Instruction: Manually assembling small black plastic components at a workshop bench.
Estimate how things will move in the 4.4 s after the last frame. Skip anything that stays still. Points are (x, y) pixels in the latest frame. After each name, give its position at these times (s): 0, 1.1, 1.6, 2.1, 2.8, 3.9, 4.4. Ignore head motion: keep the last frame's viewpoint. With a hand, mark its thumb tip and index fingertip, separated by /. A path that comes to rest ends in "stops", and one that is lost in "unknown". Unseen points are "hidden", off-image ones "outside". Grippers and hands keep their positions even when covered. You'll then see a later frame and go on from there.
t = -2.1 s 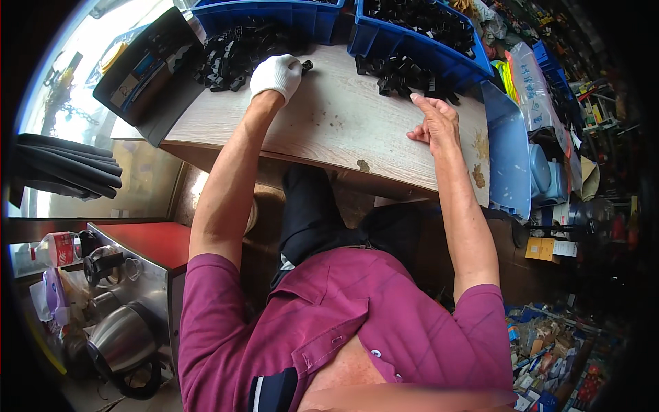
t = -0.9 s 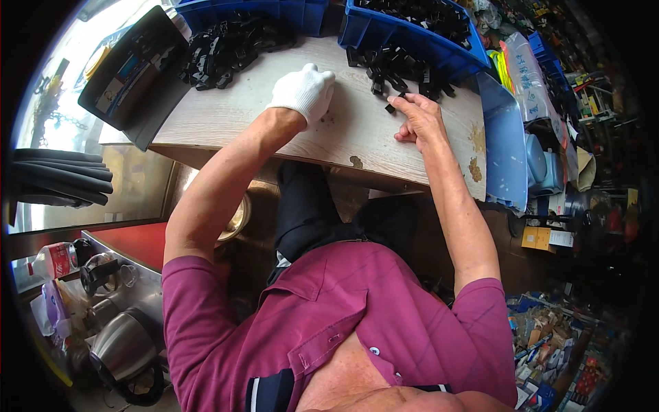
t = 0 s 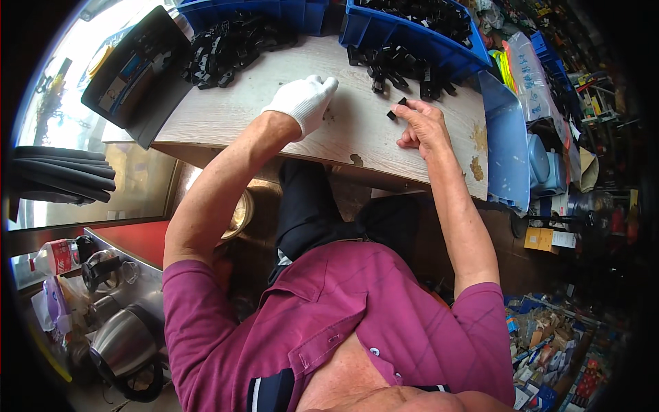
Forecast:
black plastic shell: hidden (374, 95) (373, 109) (377, 112) (376, 114) (373, 101) (476, 116)
black plastic clip: (396, 109) (377, 104) (380, 111) (385, 111) (379, 115) (378, 105) (478, 118)
left hand: (311, 102)/(323, 89) (365, 101)/(372, 87) (365, 111)/(378, 103) (369, 112)/(382, 105) (359, 121)/(375, 110) (253, 69)/(246, 63) (262, 76)/(260, 73)
right hand: (392, 105)/(403, 103) (368, 108)/(372, 96) (372, 119)/(371, 104) (373, 118)/(372, 108) (371, 123)/(369, 112) (377, 109)/(382, 107) (473, 106)/(473, 109)

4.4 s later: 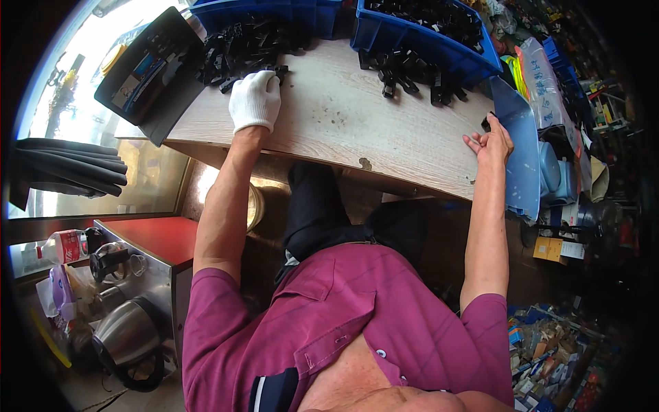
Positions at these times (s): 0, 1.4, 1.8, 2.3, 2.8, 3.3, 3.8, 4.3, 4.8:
black plastic shell: (280, 73) (375, 102) (390, 108) (380, 103) (491, 117) hidden hidden hidden hidden
black plastic clip: hidden (385, 106) (394, 110) (390, 106) (492, 120) hidden hidden hidden hidden
black plastic shell: hidden (276, 70) (276, 70) (276, 70) (289, 70) (308, 72) (335, 94) (333, 89) (362, 95)
black plastic clip: hidden hidden hidden hidden hidden (410, 86) (409, 86) (386, 105) (378, 106)
left hand: (275, 78)/(273, 75) (364, 98)/(374, 88) (373, 109)/(388, 102) (351, 90)/(353, 77) (280, 70)/(276, 74) (302, 70)/(295, 70) (330, 97)/(329, 94) (326, 89)/(327, 81) (354, 99)/(361, 88)
right hand: (485, 113)/(485, 116) (376, 114)/(377, 103) (383, 115)/(381, 104) (384, 113)/(386, 106) (487, 112)/(489, 117) (419, 94)/(425, 96) (403, 90)/(415, 88) (387, 112)/(394, 108) (379, 116)/(382, 108)

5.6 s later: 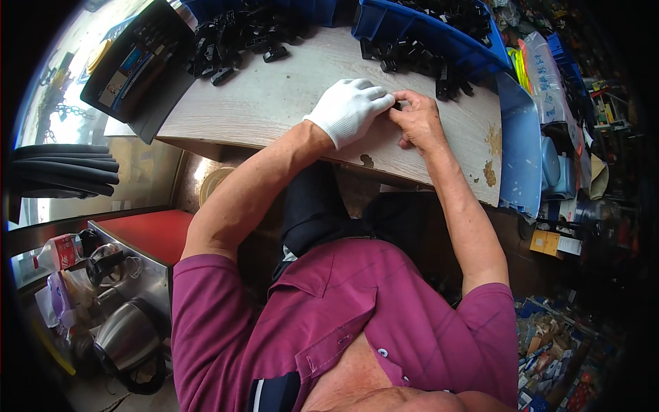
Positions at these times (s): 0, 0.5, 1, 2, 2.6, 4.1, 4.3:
black plastic shell: (396, 105) (412, 99) (467, 91) (504, 119) stops
black plastic clip: (399, 106) (415, 103) hidden hidden hidden hidden hidden
black plastic shell: (275, 54) (299, 61) (324, 70) (371, 81) (379, 81) (380, 96) (377, 93)
black plastic clip: hidden hidden hidden (395, 96) (383, 101) stops
left hand: (377, 111)/(393, 100) (285, 58)/(288, 51) (321, 69)/(328, 60) (368, 85)/(365, 70) (375, 85)/(376, 73) (363, 100)/(378, 91) (363, 94)/(376, 84)
right hand: (390, 113)/(387, 101) (412, 104)/(417, 103) (470, 92)/(472, 98) (391, 99)/(405, 114) (378, 106)/(377, 108) (379, 104)/(380, 92) (378, 104)/(380, 94)

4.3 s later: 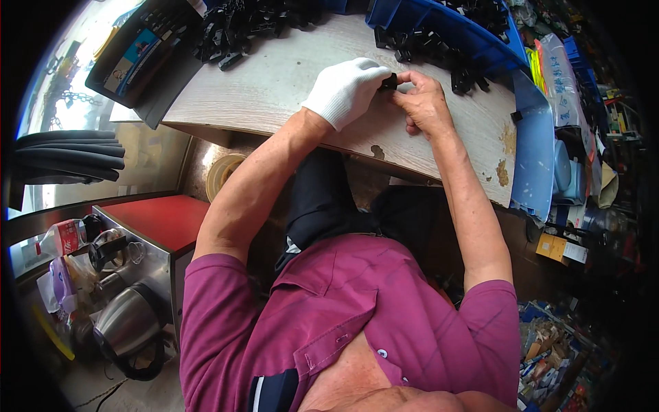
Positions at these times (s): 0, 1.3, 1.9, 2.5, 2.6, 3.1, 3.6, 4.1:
black plastic shell: (388, 81) (391, 83) (455, 84) hidden hidden hidden hidden hidden
black plastic clip: (393, 85) (402, 89) (458, 88) hidden hidden hidden hidden hidden
black plastic shell: hidden hidden (285, 55) (331, 65) (338, 66) (345, 69) (399, 92) (403, 84)
black plastic clip: hidden hidden hidden hidden hidden (445, 82) (425, 105) (409, 94)
left hand: (374, 82)/(388, 73) (242, 50)/(239, 39) (275, 51)/(275, 48) (319, 70)/(328, 60) (326, 73)/(334, 62) (338, 73)/(345, 62) (392, 98)/(396, 81) (398, 90)/(399, 74)
right hand: (389, 93)/(392, 83) (390, 92)/(397, 86) (455, 90)/(457, 91) (448, 81)/(455, 88) (443, 80)/(452, 87) (449, 84)/(450, 90) (432, 100)/(436, 97) (408, 104)/(406, 111)

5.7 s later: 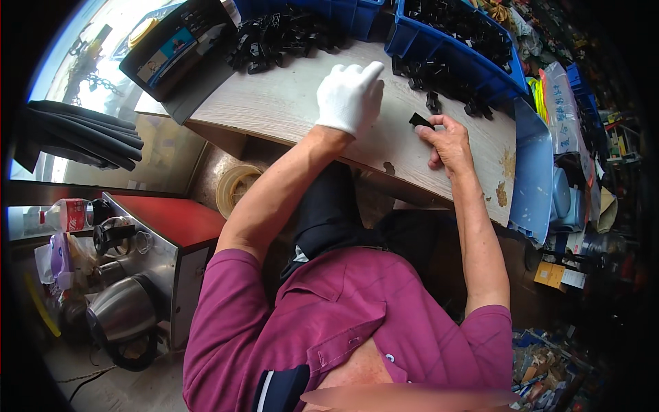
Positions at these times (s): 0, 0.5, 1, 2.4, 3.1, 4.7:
black plastic shell: (419, 121) (419, 117) (446, 116) hidden hidden hidden
black plastic clip: (428, 126) (428, 123) (449, 120) hidden hidden hidden
black plastic shell: hidden (302, 53) (314, 67) (381, 96) (419, 120) hidden
black plastic clip: (433, 103) (433, 103) (433, 103) (430, 103) (424, 121) hidden
left hand: (378, 83)/(380, 67) (306, 54)/(294, 48) (317, 72)/(313, 61) (373, 103)/(380, 90) (402, 118)/(418, 114) (363, 91)/(364, 85)
right hand: (417, 127)/(424, 124) (418, 123)/(426, 121) (445, 120)/(450, 123) (426, 108)/(437, 108) (412, 127)/(412, 119) (472, 103)/(472, 110)

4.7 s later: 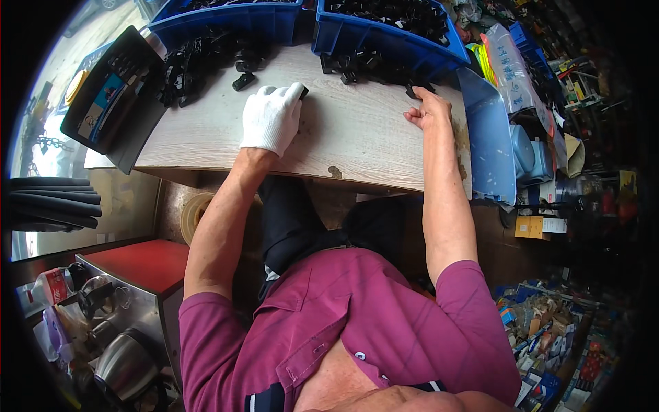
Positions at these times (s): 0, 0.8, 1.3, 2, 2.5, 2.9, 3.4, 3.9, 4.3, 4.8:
black plastic shell: (303, 93) (351, 94) (352, 112) (343, 106) (469, 109) hidden hidden hidden hidden hidden
black plastic clip: (413, 92) (361, 101) (357, 112) (353, 111) (471, 112) hidden hidden hidden hidden hidden
black plastic shell: (244, 80) (244, 80) (244, 80) (244, 80) (262, 76) (258, 71) (279, 79) (347, 90) (347, 98) (351, 112)
black plastic clip: hidden hidden hidden hidden (428, 88) (428, 88) (429, 89) (357, 93) (357, 103) (358, 113)
left hand: (296, 99)/(297, 92) (345, 97)/(349, 88) (336, 117)/(348, 106) (291, 92)/(291, 71) (257, 77)/(247, 83) (262, 71)/(256, 66) (273, 85)/(274, 80) (341, 94)/(344, 82) (338, 102)/(343, 88) (339, 112)/(353, 102)
right hand: (413, 84)/(415, 92) (353, 108)/(358, 109) (348, 123)/(344, 107) (349, 115)/(355, 110) (454, 106)/(457, 109) (432, 91)/(439, 91) (427, 92)/(432, 96) (354, 103)/(354, 105) (346, 111)/(349, 104) (344, 121)/(344, 111)

